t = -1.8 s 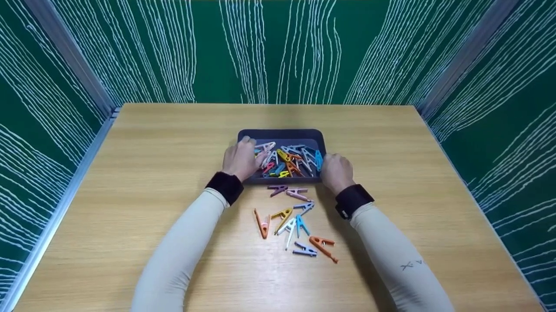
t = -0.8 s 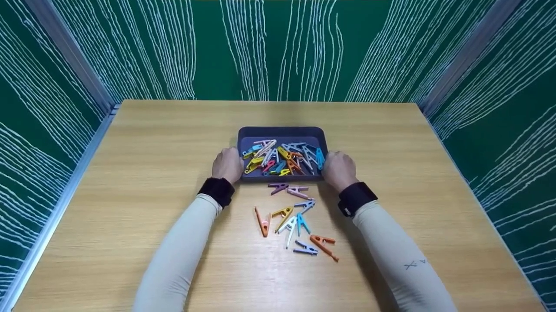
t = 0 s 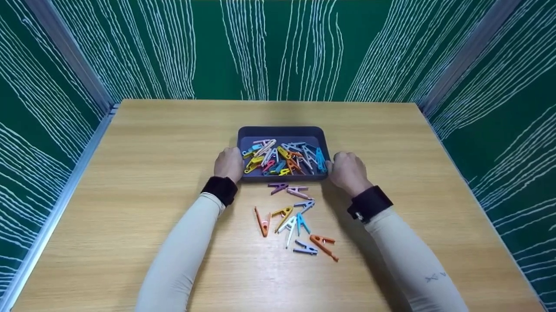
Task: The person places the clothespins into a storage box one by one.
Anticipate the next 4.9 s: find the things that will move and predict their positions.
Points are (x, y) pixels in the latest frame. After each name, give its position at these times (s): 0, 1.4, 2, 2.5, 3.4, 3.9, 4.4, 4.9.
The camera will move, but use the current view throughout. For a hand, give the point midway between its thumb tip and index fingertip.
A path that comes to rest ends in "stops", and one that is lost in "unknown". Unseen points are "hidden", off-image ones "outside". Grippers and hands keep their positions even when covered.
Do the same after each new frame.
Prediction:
orange clothespin: (322, 244) (320, 243) (320, 197) (314, 154) stops
light blue clothespin: (306, 205) (306, 205) (306, 205) (306, 205) (306, 205) (313, 207) (321, 208) (325, 195)
right hand: (342, 164) (340, 245) (334, 202) (327, 157) (317, 190) (319, 206) (336, 211) (337, 198)

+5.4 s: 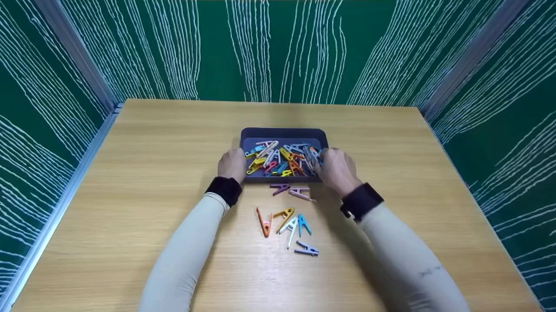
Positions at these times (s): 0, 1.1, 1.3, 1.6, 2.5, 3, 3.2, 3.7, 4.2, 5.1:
pale pink clothespin: (299, 192) (299, 192) (299, 192) (299, 192) (299, 193) (303, 180) (307, 166) stops
right hand: (331, 162) (325, 157) (323, 166) (317, 184) (318, 194) (320, 184) (324, 172) (324, 161) (340, 160) (344, 163)

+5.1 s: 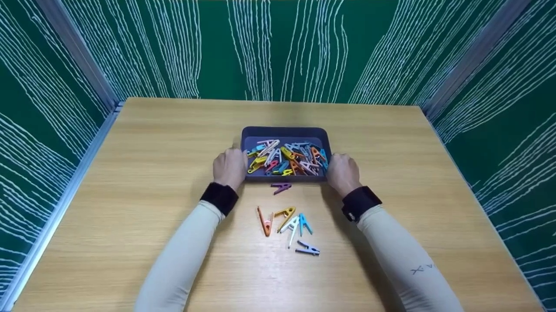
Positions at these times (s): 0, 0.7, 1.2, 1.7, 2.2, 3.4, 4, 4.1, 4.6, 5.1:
orange clothespin: (266, 224) (267, 224) (267, 229) (270, 233) (273, 190) (269, 154) stops
left hand: (256, 153) (279, 214) (274, 222) (276, 226) (278, 192) (277, 155) (293, 199) (294, 206) (289, 213) (286, 213)

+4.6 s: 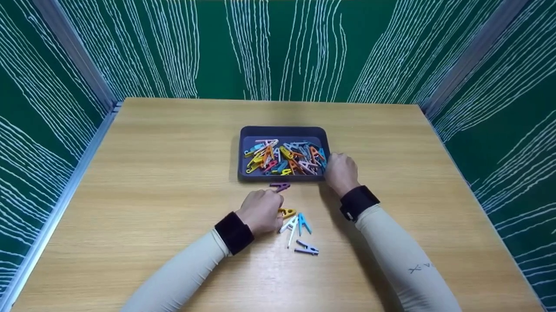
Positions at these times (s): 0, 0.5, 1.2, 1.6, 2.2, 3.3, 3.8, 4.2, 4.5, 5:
yellow clothespin: (287, 213) (284, 213) (284, 159) (279, 145) (274, 151) hidden hidden hidden hidden hidden
purple clothespin: (281, 186) (281, 186) (281, 186) (281, 186) (281, 186) (284, 186) (284, 186) (284, 184) (279, 164) (275, 152)
left hand: (288, 213) (285, 213) (289, 165) (290, 152) (285, 151) (288, 188) (287, 186) (288, 188) (282, 171) (285, 156)

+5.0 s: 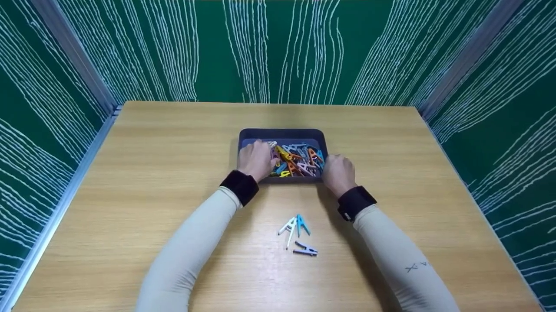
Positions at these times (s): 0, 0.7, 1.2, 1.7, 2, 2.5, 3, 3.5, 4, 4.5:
turquoise clothespin: (301, 224) (301, 224) (301, 224) (301, 224) (301, 224) (301, 224) (302, 221) (309, 195) (313, 155) (307, 152)
left hand: (283, 158) (252, 158) stops
right hand: (340, 164) (340, 163) (341, 163) (341, 164) (340, 165) (322, 218) (319, 230) (322, 201) (329, 162) (328, 156)

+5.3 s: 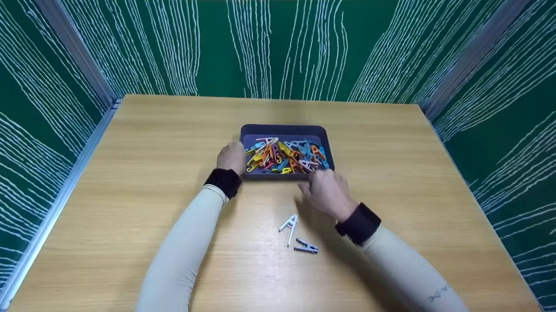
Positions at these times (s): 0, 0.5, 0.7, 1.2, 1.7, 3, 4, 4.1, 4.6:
white clothespin: (291, 224) (291, 224) (286, 227) (278, 217) (292, 182) (300, 146) stops
right hand: (318, 187) (300, 224) (297, 228) (296, 224) (306, 189) (313, 159) (305, 231) (310, 227) (329, 235)

